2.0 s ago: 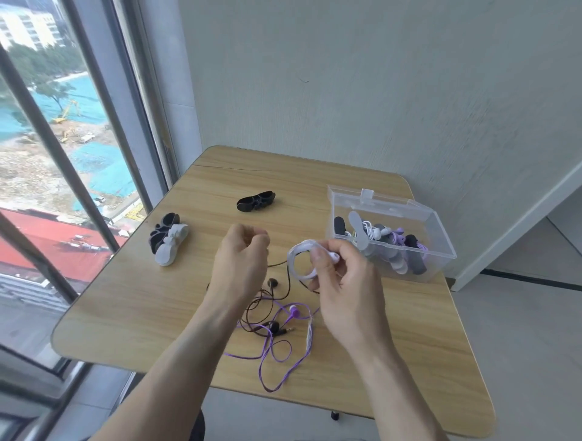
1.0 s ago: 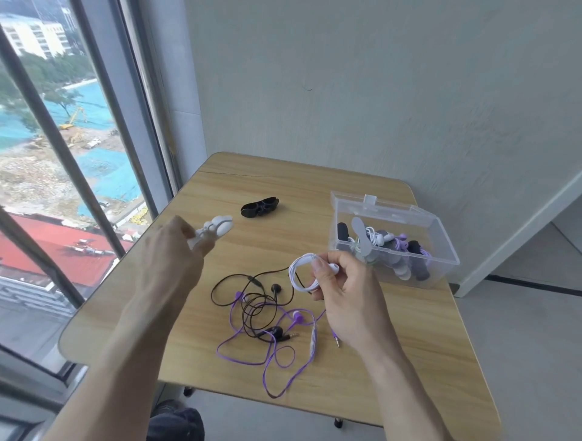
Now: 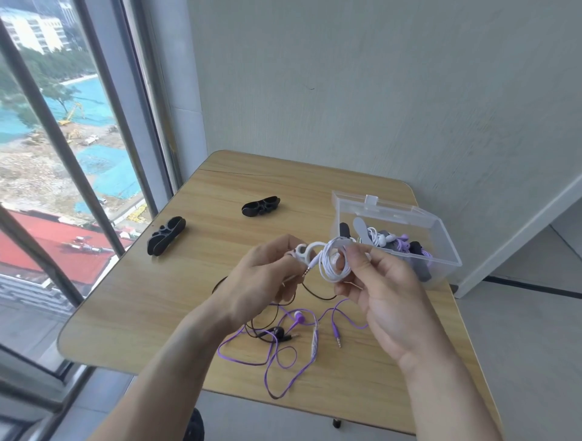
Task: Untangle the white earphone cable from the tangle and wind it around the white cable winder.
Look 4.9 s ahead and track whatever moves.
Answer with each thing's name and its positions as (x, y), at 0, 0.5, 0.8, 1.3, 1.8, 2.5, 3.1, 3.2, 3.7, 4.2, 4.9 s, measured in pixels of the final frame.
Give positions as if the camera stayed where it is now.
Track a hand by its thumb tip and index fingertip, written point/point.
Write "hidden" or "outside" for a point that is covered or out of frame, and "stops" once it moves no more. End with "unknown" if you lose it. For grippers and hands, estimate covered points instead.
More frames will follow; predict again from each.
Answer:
white earphones: (335, 259) (328, 257) (323, 255) (319, 253) (325, 259) (315, 267) (330, 257) (330, 254) (319, 264) (327, 268) (342, 261)
white cable winder: (306, 253) (309, 254) (307, 252) (298, 251) (305, 248) (300, 246) (328, 243) (326, 241) (311, 258) (314, 254) (319, 260)
left hand: (304, 265)/(307, 268) (304, 266)/(312, 264) (316, 251)/(311, 265) (314, 245)/(311, 254) (316, 257)/(305, 254) (316, 237)/(315, 241) (310, 229)/(320, 241) (307, 229)/(316, 243) (311, 229)/(318, 237) (326, 252)/(323, 261) (327, 267)/(322, 250)
right hand: (348, 248)/(331, 256) (332, 245)/(318, 259) (328, 249)/(315, 257) (321, 247)/(307, 252) (325, 250)/(321, 260) (305, 257)/(305, 263) (317, 246)/(309, 248) (309, 252)/(306, 247) (316, 243)/(310, 258) (298, 268)/(294, 277) (328, 264)/(343, 264)

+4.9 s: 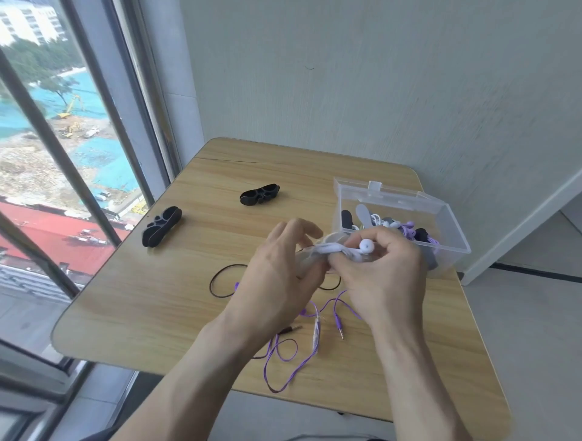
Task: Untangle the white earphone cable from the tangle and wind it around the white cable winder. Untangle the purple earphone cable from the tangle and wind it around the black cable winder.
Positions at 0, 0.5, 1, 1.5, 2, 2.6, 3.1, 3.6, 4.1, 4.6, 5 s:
white earphones: (344, 250) (319, 258) (307, 263) (320, 266) (304, 252) (300, 245) (313, 210) (345, 217) stops
white cable winder: (318, 249) (311, 240) (295, 247) (309, 281) (300, 250) (295, 234) (322, 216) (338, 225) stops
purple earphones: (291, 344) (291, 344) (291, 344) (291, 344) (291, 344) (291, 344) (291, 344) (291, 344) (291, 344) (276, 341) (316, 300)
black earphones: (227, 279) (227, 279) (227, 279) (227, 279) (227, 279) (227, 279) (227, 279) (227, 279) (271, 286) (265, 279) (227, 253)
left hand: (327, 256)/(323, 238) (298, 258)/(316, 244) (284, 264)/(301, 248) (314, 272)/(319, 279) (290, 233)/(301, 254) (271, 223)/(296, 227) (316, 227)/(306, 187) (274, 259)/(266, 248) (270, 310)/(280, 272) (247, 246)/(244, 250) (176, 215)/(155, 211)
right hand: (329, 254)/(345, 253) (303, 255)/(319, 256) (295, 267)/(306, 264) (316, 282)/(319, 253) (312, 240)/(301, 230) (318, 222)/(305, 240) (325, 210)/(315, 202) (352, 208)/(364, 219) (292, 293)/(290, 269) (289, 301)/(290, 292) (358, 271)/(357, 276)

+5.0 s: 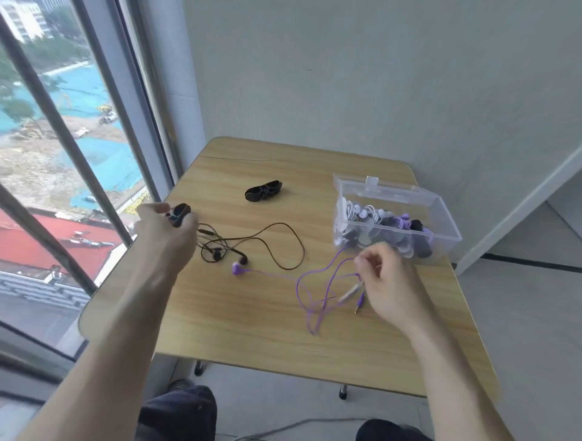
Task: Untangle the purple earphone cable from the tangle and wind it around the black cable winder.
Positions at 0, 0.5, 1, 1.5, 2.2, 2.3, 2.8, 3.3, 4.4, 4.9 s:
purple earphones: (323, 286) (359, 241) (325, 267) (336, 257) (317, 264) (313, 258) (310, 277) (307, 230) (337, 246) (347, 239)
black earphones: (238, 246) (201, 236) stops
left hand: (189, 211)/(169, 207) (332, 299)/(335, 280) (327, 263)/(334, 266) (265, 264)/(287, 231) (276, 225)/(283, 240) (267, 215)/(277, 230) (257, 216)/(258, 239) (221, 196)/(230, 222) (286, 264)/(282, 274) (246, 238)/(239, 263)
right hand: (360, 259)/(359, 263) (404, 230)/(388, 226) (348, 250)/(347, 245) (374, 237)/(360, 241) (373, 240)/(364, 261) (365, 238)/(371, 268) (381, 242)/(400, 257) (395, 239)/(387, 261) (392, 226)/(385, 239) (471, 237)/(467, 244)

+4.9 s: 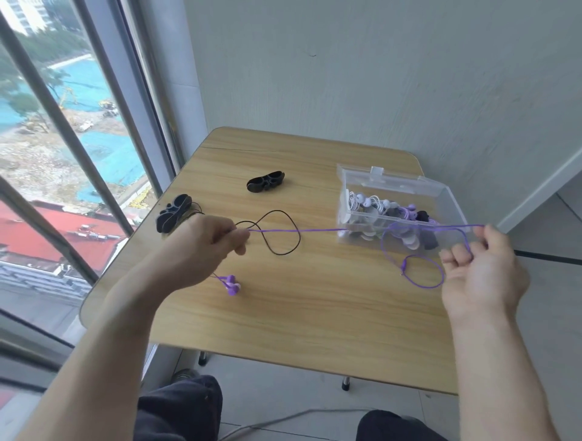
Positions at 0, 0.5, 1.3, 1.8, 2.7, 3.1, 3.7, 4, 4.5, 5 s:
purple earphones: (350, 229) (333, 267) (355, 264) (326, 258) (301, 277) (336, 288) (309, 258) (308, 290) (327, 245) (345, 268)
left hand: (247, 228)/(240, 254) (293, 227)/(299, 228) (291, 268)/(274, 285) (320, 243)/(312, 272) (255, 190)/(273, 189) (298, 270)/(313, 281) (269, 223)/(265, 234) (306, 255)/(320, 249) (309, 231)/(308, 241) (342, 251)/(328, 293)
right hand: (479, 228)/(475, 234) (376, 232)/(363, 237) (447, 233)/(443, 227) (320, 260)/(316, 259) (331, 346)/(340, 361) (396, 292)/(398, 310) (343, 280)/(338, 304) (308, 318)/(300, 344) (358, 260)/(369, 291) (354, 262)/(353, 283)

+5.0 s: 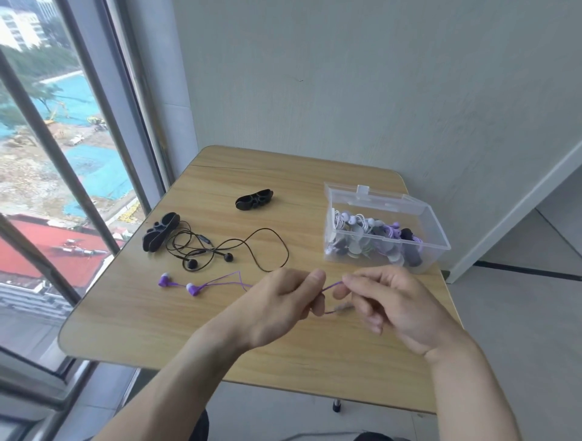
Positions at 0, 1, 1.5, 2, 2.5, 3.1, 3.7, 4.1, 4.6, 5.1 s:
purple earphones: (329, 287) (321, 283) (294, 302) (297, 260) (285, 261) (294, 258) (294, 260) (306, 305) (286, 281) (287, 282)
left hand: (326, 270)/(313, 313) (309, 266)/(280, 304) (285, 238)/(294, 238) (285, 228)/(273, 269) (288, 259)/(296, 264) (285, 240)/(284, 258) (304, 267)/(301, 282) (313, 267)/(297, 306) (291, 261)/(282, 293) (272, 269)/(269, 275)
right hand: (337, 282)/(338, 302) (341, 283)/(347, 304) (303, 321)/(294, 351) (341, 266)/(343, 299) (311, 289)/(301, 310) (321, 273)/(311, 292) (302, 285)/(303, 300) (314, 278)/(320, 286) (293, 279)/(279, 275) (283, 275)/(279, 278)

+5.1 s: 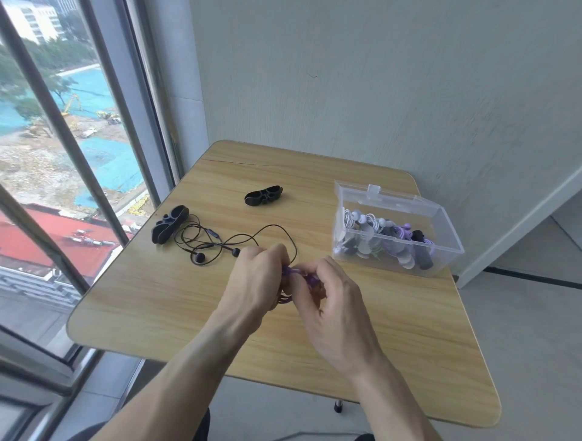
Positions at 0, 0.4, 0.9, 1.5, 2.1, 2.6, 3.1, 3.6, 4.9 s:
purple earphones: (296, 280) (287, 288) (290, 285) (293, 293) (314, 277) (322, 277) (319, 277) (318, 270) (322, 272)
black cable winder: (170, 224) (170, 224) (170, 224) (170, 223) (287, 260) (300, 261) (286, 272) (286, 283) (298, 288)
left hand: (281, 266)/(278, 272) (282, 279)/(278, 282) (267, 253)/(264, 226) (162, 244)/(153, 216) (269, 291)/(289, 263) (291, 287)/(309, 272) (301, 245)/(298, 278) (310, 247)/(313, 278) (315, 244)/(325, 274)
right hand: (292, 273)/(288, 275) (286, 283)/(283, 281) (297, 278)/(296, 290) (301, 284)/(303, 299) (330, 267)/(311, 289) (339, 272)/(324, 289) (331, 271)/(315, 288) (326, 260)/(312, 282) (325, 270)/(326, 288)

